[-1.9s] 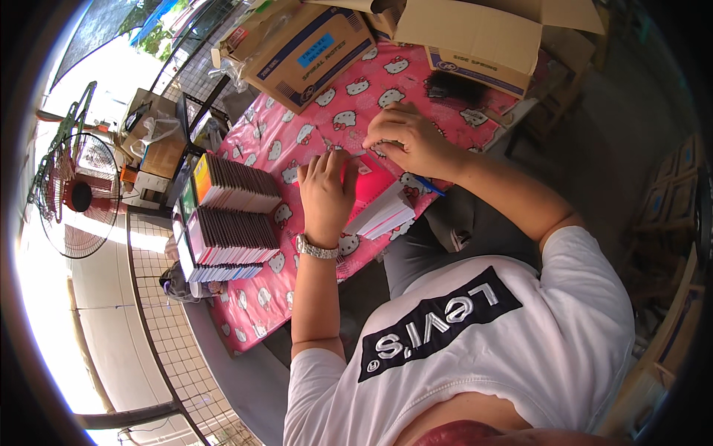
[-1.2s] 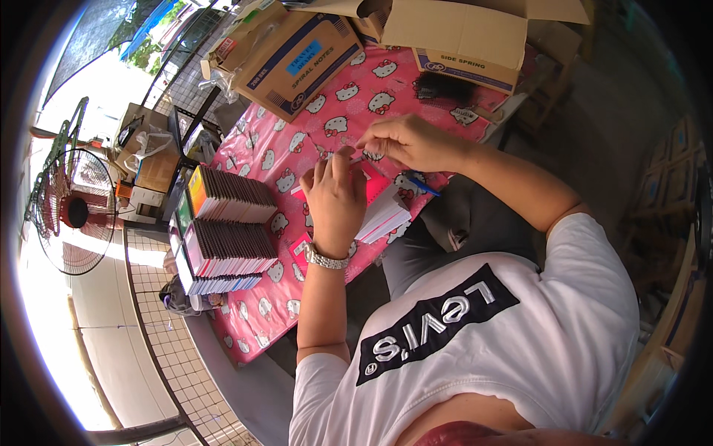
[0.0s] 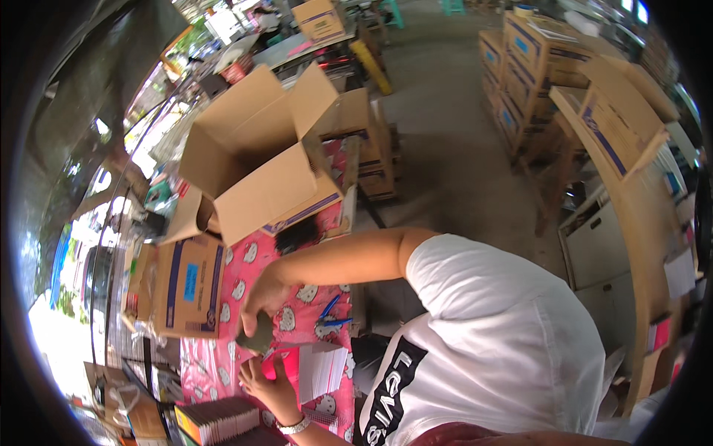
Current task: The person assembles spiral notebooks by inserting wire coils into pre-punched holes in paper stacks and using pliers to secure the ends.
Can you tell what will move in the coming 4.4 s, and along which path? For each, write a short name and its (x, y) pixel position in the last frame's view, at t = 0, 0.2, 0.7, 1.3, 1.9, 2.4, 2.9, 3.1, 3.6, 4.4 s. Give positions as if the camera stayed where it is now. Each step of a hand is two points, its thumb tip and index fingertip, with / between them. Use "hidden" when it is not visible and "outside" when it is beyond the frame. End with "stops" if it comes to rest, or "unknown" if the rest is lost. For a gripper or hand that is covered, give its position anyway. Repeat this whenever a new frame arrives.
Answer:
blue-handled pliers: (330, 316) (330, 316) (330, 316) (330, 316) (330, 316) (279, 286) (269, 374) (268, 372) (260, 325) (323, 328)
dark green rubber pad: (257, 333) (251, 333) (265, 333) (240, 352) (306, 291) (298, 297) stops
pink notebook: (273, 366) (274, 368) (279, 369) (273, 362) (250, 358) (253, 358) (260, 353) (257, 351) (236, 422) (313, 429)
black wire coil: hidden hidden (283, 341) hidden hidden (239, 355) (248, 350) (247, 350) (233, 417) (318, 418)
left hand: (279, 357)/(260, 357) (273, 358)/(255, 356) (271, 356)/(257, 351) (257, 369)/(247, 368) (245, 385)/(246, 385) (245, 380)/(242, 376) (257, 377)/(252, 371) (258, 376)/(251, 370) (234, 426)/(228, 423) (306, 428)/(292, 430)
right hand: (259, 347)/(262, 350) (252, 346)/(259, 353) (253, 352)/(257, 351) (236, 363)/(235, 361) (333, 334)/(310, 309) (291, 304)/(277, 282) (295, 376)/(258, 366) (294, 374)/(257, 366) (279, 333)/(256, 316) (306, 245)/(304, 242)

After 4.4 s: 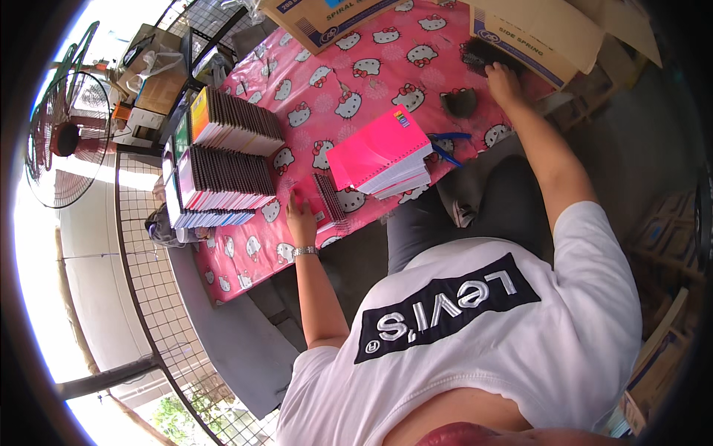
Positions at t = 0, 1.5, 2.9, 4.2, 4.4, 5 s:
dark green rubber pad: (459, 103) (459, 103) (423, 81) (379, 85) (375, 82) (450, 92)
pink notebook: (309, 205) hidden hidden (341, 211) stops
pink notebook: (379, 147) (383, 139) (387, 143) (379, 144) (378, 144) (367, 110)
black wire coil: hidden (401, 112) (427, 130) (390, 117) (383, 115) (347, 99)
left hand: (305, 199)/(291, 189) (374, 120)/(370, 110) (388, 130)/(375, 117) (355, 130)/(346, 114) (350, 130)/(343, 117) (326, 124)/(330, 130)
right hand: (488, 73)/(488, 70) (411, 109)/(396, 98) (417, 95)/(399, 102) (376, 97)/(358, 102) (366, 91)/(344, 98) (436, 155)/(436, 128)

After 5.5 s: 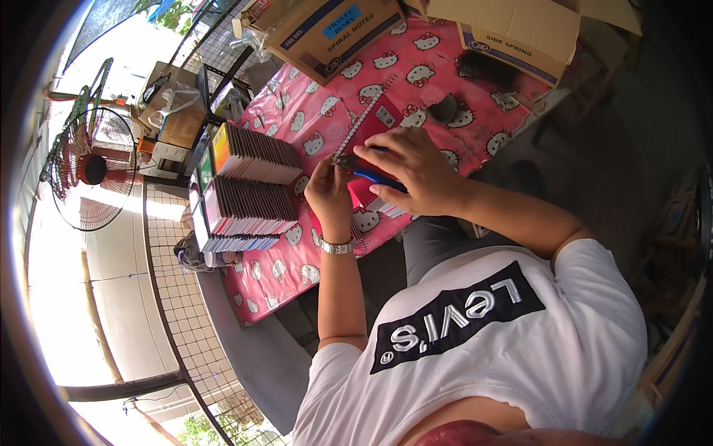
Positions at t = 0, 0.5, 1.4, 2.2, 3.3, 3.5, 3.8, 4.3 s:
blue-handled pliers: (370, 171) (371, 187) (455, 160) stops
pink notebook: (371, 132) (342, 138) (341, 223) stops
pink notebook: (386, 162) (386, 162) (386, 162) (400, 156) (401, 160) (396, 163) (389, 152) (394, 154)
black wire coil: (356, 126) (339, 125) (342, 219) hidden hidden hidden hidden hidden
black wire coil: hidden hidden hidden (436, 127) (427, 127) (418, 123) (410, 128) (408, 136)
left hand: (341, 161)/(342, 155) (325, 174)/(318, 160) (319, 237)/(309, 234) (392, 178)/(393, 164) (382, 172)/(383, 160) (369, 154)/(369, 140) (397, 139)/(375, 137) (402, 141)/(379, 137)
right hand: (382, 186)/(363, 149) (375, 198)/(359, 174) (483, 82)/(480, 75) (436, 135)/(427, 127) (425, 128)/(414, 120) (420, 129)/(407, 119) (412, 128)/(399, 121) (411, 130)/(400, 128)

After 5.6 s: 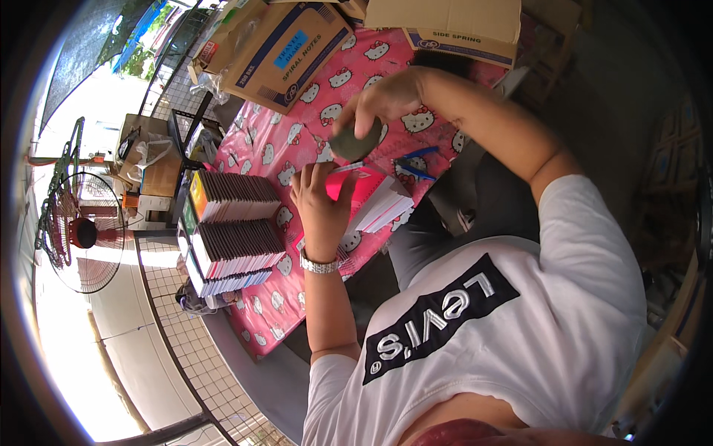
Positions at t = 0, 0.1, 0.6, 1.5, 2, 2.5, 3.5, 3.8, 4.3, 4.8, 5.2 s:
blue-handled pliers: (412, 164) (412, 164) (412, 164) (404, 170) (320, 202) (399, 157) (417, 174) stops
dark green rubber pad: (355, 139) (352, 139) (335, 140) (400, 116) stops
pink notebook: (351, 185) (352, 184) (345, 190) (326, 165) (321, 154) (269, 231) (318, 263) stops
pink notebook: hidden hidden hidden (351, 195) (351, 195) (351, 195) (350, 192) (350, 179) (339, 175) (332, 162) (326, 162)
black wire coil: (381, 159) (384, 156) (366, 157) (318, 147) (321, 137) hidden hidden hidden (325, 249) stops
black wire coil: hidden hidden hidden hidden hidden hidden (417, 70) (412, 92) (374, 172) (358, 180) (358, 179)
left hand: (352, 175)/(335, 163) (350, 173)/(336, 162) (323, 182)/(314, 171) (305, 181)/(305, 175) (319, 178)/(307, 166) (274, 230)/(274, 229) (370, 208)/(355, 187) (364, 195)/(363, 182) (327, 165)/(325, 155) (317, 153)/(312, 142) (306, 157)/(304, 146)
right hand: (363, 133)/(346, 142) (357, 130)/(341, 140) (340, 146)/(324, 149) (411, 171)/(403, 147) (359, 193)/(336, 161) (409, 157)/(401, 134) (416, 69)/(412, 60) (406, 92)/(404, 89) (386, 184)/(375, 165) (374, 177)/(370, 169) (386, 188)/(374, 170)

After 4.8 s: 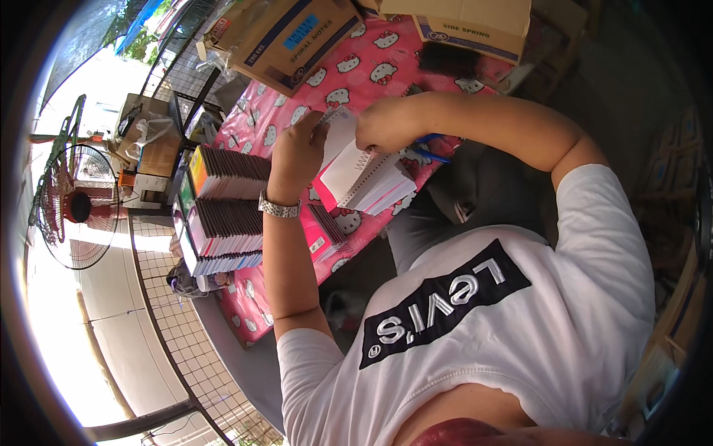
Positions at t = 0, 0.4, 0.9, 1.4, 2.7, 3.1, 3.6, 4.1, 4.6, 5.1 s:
dark green rubber pad: (413, 90) (413, 90) (413, 90) (413, 90) (413, 90) (413, 90) (355, 110) (371, 116) (341, 120) (367, 98)
pink notebook: (340, 139) (334, 138) (345, 166) (357, 159) (353, 157) (352, 152) (345, 170) (357, 162) stops
black wire coil: (364, 158) (364, 157) (348, 158) (374, 146) (377, 139) (375, 144) (375, 161) (390, 134) (371, 137) (357, 136)
left hand: (326, 128)/(321, 118) (315, 131)/(313, 121) (330, 131)/(331, 127) (350, 149)/(346, 138) (362, 149)/(353, 131) (361, 151)/(353, 135) (345, 166)/(331, 154) (359, 150)/(340, 140) (330, 160)/(320, 149) (328, 158)/(320, 148)
right hand: (381, 156)/(377, 148) (392, 167)/(381, 150) (355, 140)/(348, 137) (367, 165)/(363, 124) (373, 138)/(363, 123) (369, 145)/(355, 125) (371, 116)/(371, 115) (373, 125)/(362, 127) (349, 125)/(338, 128) (376, 113)/(374, 99)

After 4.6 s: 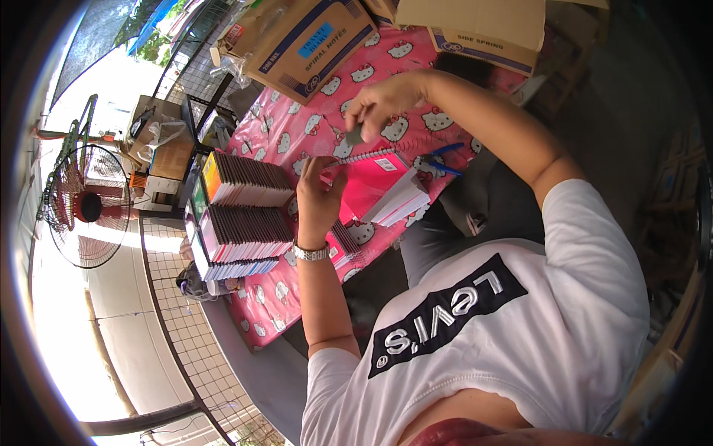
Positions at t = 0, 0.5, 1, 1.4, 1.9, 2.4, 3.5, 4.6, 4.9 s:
blue-handled pliers: (441, 159) (441, 159) (436, 151) (341, 200) (414, 138) (445, 168) stops
dark green rubber pad: (355, 135) (380, 110) (432, 107) stops
pink notebook: (370, 181) (368, 180) (351, 161) (337, 153) (300, 224) (333, 242) (333, 242) hidden hidden
black wire coil: (384, 151) (370, 149) (351, 140) (342, 132) (320, 215) (334, 236) hidden hidden hidden
black wire coil: hidden hidden hidden hidden hidden hidden (406, 170) (388, 135) (385, 147)
left hand: (343, 173)/(333, 162) (341, 171)/(333, 161) (326, 172)/(324, 164) (328, 176)/(320, 166) (295, 248)/(290, 248) (319, 266)/(318, 271) (375, 182)/(376, 169) (363, 157)/(355, 150) (367, 156)/(358, 150)
right hand: (363, 140)/(352, 142) (388, 126)/(386, 111) (434, 165)/(432, 138) (366, 198)/(351, 166) (418, 152)/(414, 130) (459, 88)/(460, 80) (417, 180)/(406, 165) (397, 137)/(380, 130) (389, 133)/(370, 136)

